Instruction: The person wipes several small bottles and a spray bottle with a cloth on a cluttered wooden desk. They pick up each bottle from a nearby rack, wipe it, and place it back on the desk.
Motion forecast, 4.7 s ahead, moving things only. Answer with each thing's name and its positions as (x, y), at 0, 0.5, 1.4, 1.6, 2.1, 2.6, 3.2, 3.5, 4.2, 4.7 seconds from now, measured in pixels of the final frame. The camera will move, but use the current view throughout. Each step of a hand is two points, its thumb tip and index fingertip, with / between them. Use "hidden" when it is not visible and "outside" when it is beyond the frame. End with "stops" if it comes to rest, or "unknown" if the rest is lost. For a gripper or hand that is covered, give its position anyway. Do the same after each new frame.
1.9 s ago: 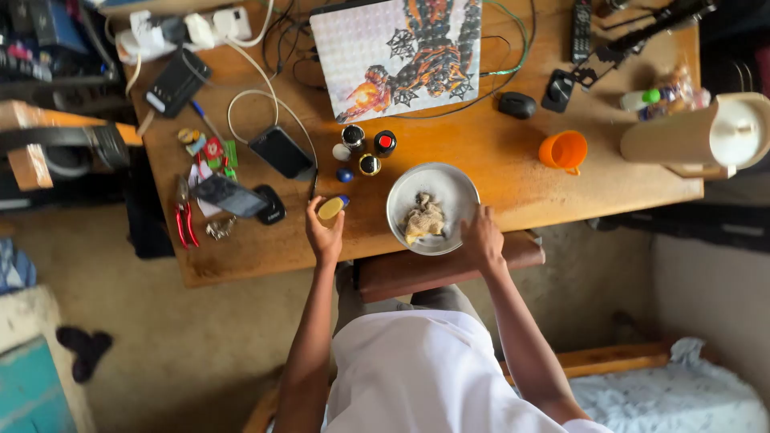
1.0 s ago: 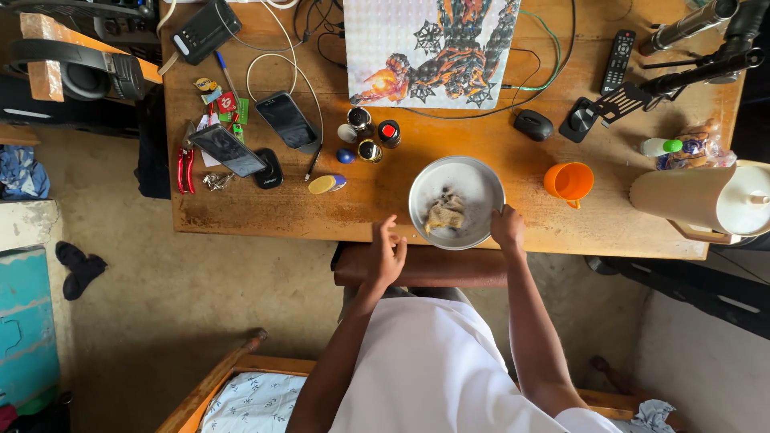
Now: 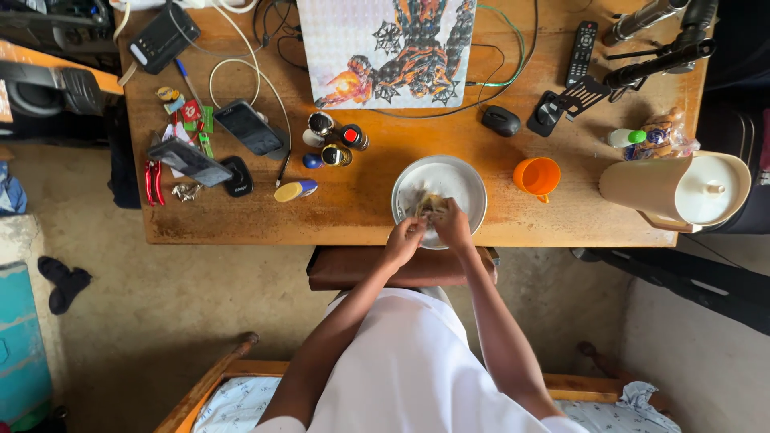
beige cloth: (432, 207) (453, 208) (451, 208) (452, 206) (456, 208) (442, 211) (450, 204) (449, 204) (445, 206) (457, 223)
left hand: (424, 226)/(425, 223) (451, 195)/(460, 202) (455, 214)/(450, 205) (452, 211)/(450, 207) (438, 213)/(442, 211) (450, 235)/(457, 216) (453, 207)/(453, 216) (447, 206)/(455, 214) (439, 203)/(445, 210) (445, 211)/(445, 216)
right hand: (432, 216)/(440, 203) (428, 223)/(429, 221) (454, 219)/(451, 200) (451, 222)/(455, 201) (461, 216)/(468, 197) (462, 199)/(451, 198) (441, 209)/(444, 221) (453, 208)/(455, 210) (457, 207)/(458, 208) (464, 208)/(460, 214)

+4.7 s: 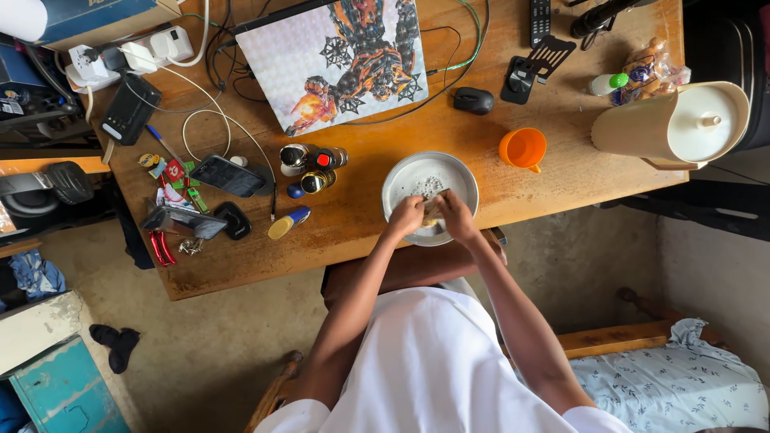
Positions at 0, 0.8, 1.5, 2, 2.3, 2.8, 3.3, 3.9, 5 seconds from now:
beige cloth: (432, 213) (426, 213) (429, 211) (414, 215) (425, 208) (419, 201) (422, 193) (417, 195) (422, 199)
left hand: (422, 202)/(424, 206) (435, 217)/(433, 199) (402, 202)/(418, 186) (406, 194)/(413, 182) (417, 203)/(410, 177) (425, 196)/(429, 201) (420, 190)/(428, 201) (422, 197)/(425, 199) (412, 213)/(417, 185)
right hand: (437, 197)/(435, 203) (426, 201)/(440, 212) (449, 228)/(444, 217) (430, 243)/(410, 235) (440, 214)/(434, 205) (422, 200)/(420, 197) (417, 198)/(416, 205) (421, 214)/(420, 213) (424, 212)/(421, 199)

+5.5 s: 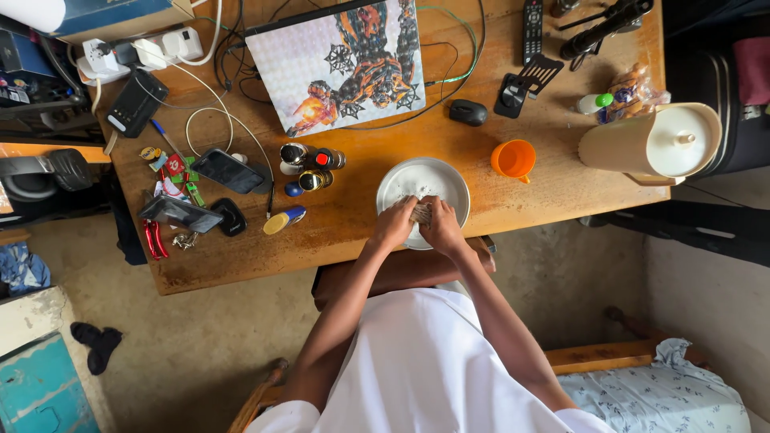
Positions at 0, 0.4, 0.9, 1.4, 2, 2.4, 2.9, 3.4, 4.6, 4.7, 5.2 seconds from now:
beige cloth: (421, 213) (423, 210) (422, 211) (427, 208) (428, 216) (429, 222) (431, 221) (431, 218) (430, 215) (431, 216) (443, 225)
left hand: (410, 216)/(415, 204) (418, 214)/(418, 200) (422, 209)/(426, 205) (416, 222)/(414, 201) (426, 230)/(439, 213) (424, 225)/(421, 210) (419, 219)/(422, 221) (422, 227)/(423, 226) (436, 228)/(435, 232) (439, 226)/(438, 229) (437, 230)/(440, 221)
right hand: (422, 226)/(423, 199) (423, 219)/(425, 203) (416, 238)/(423, 203) (426, 223)/(422, 204) (437, 229)/(436, 229) (427, 238)/(437, 243) (438, 223)/(439, 227) (440, 218)/(437, 220) (432, 217)/(428, 212) (433, 212)/(429, 211) (445, 234)/(440, 231)

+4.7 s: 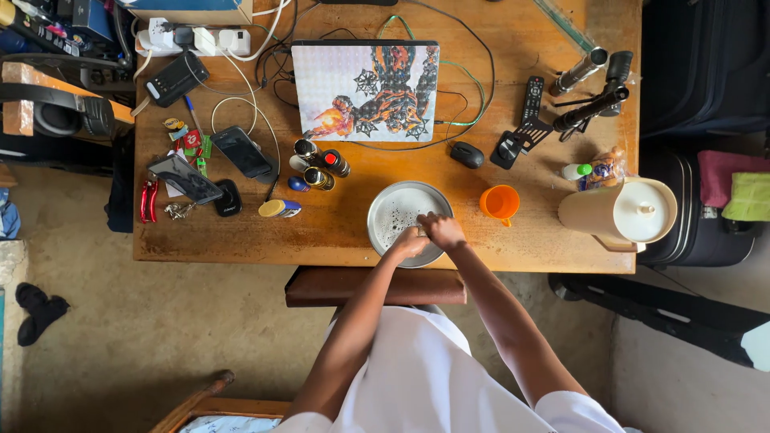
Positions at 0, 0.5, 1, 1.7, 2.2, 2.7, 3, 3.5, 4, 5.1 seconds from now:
beige cloth: (422, 229) (433, 234) (363, 278) (121, 401) (58, 387) outside outside outside outside outside
left hand: (428, 240)/(426, 243) (427, 237)/(432, 229) (363, 283)/(351, 279) (108, 419)/(106, 422) outside/(4, 429) outside outside outside outside outside
right hand: (425, 224)/(422, 222) (433, 245)/(429, 242) (366, 274)/(362, 266) (127, 409)/(119, 392) (94, 364)/(120, 355) outside/(1, 325) outside outside outside outside

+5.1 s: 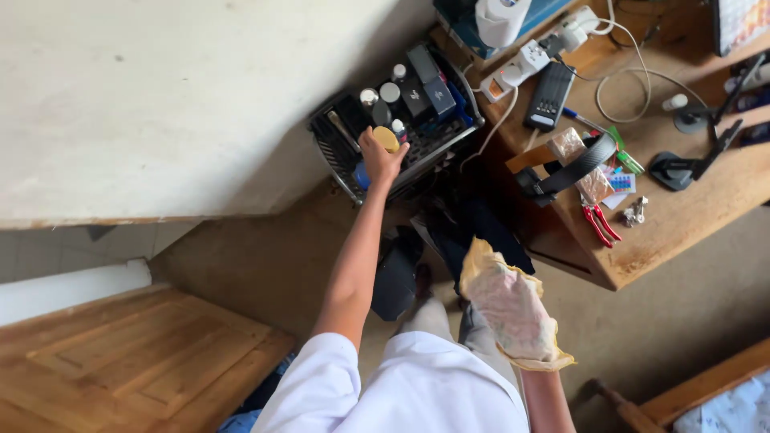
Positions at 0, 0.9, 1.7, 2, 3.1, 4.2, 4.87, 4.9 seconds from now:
beige cloth: (511, 307) (501, 328) (491, 304) (497, 313) outside outside outside outside
large black bottle with yellow cap: (385, 141) (399, 157) (433, 221) (481, 308) (574, 378) outside outside outside
left hand: (406, 143)/(372, 125) (412, 168)/(400, 139) (434, 238)/(422, 193) (502, 337)/(510, 293) outside/(593, 392) outside outside outside
right hand: (516, 285)/(505, 269) (531, 336)/(511, 321) (507, 283)/(475, 283) (474, 294)/(479, 271) outside outside outside outside

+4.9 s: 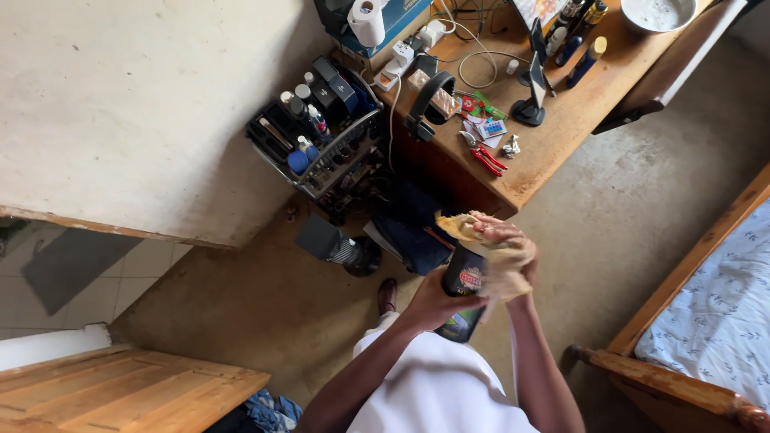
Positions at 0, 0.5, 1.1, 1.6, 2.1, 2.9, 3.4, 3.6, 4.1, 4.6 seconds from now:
beige cloth: (498, 250) (442, 232) (443, 223) (443, 238) (418, 242) (469, 267) (564, 300) (569, 326) (585, 314) (663, 338)
large black bottle with yellow cap: (466, 286) (424, 267) (417, 236) (421, 259) (400, 265) (442, 244) (548, 304) (551, 294) (591, 273) (701, 305)
left hand: (484, 305)/(481, 286) (433, 281)/(431, 245) (412, 284)/(404, 220) (403, 291)/(408, 237) (405, 291)/(431, 241) (455, 282)/(455, 248) (570, 324)/(568, 287) (577, 330)/(581, 299) (607, 306)/(591, 268) (689, 350)/(671, 283)
right hand: (501, 248)/(493, 235) (450, 240)/(431, 198) (447, 217)/(458, 211) (431, 244)/(433, 223) (396, 247)/(403, 239) (460, 290)/(464, 267) (555, 303)/(547, 277) (579, 309)/(557, 288) (552, 335)/(564, 313) (656, 327)/(652, 290)

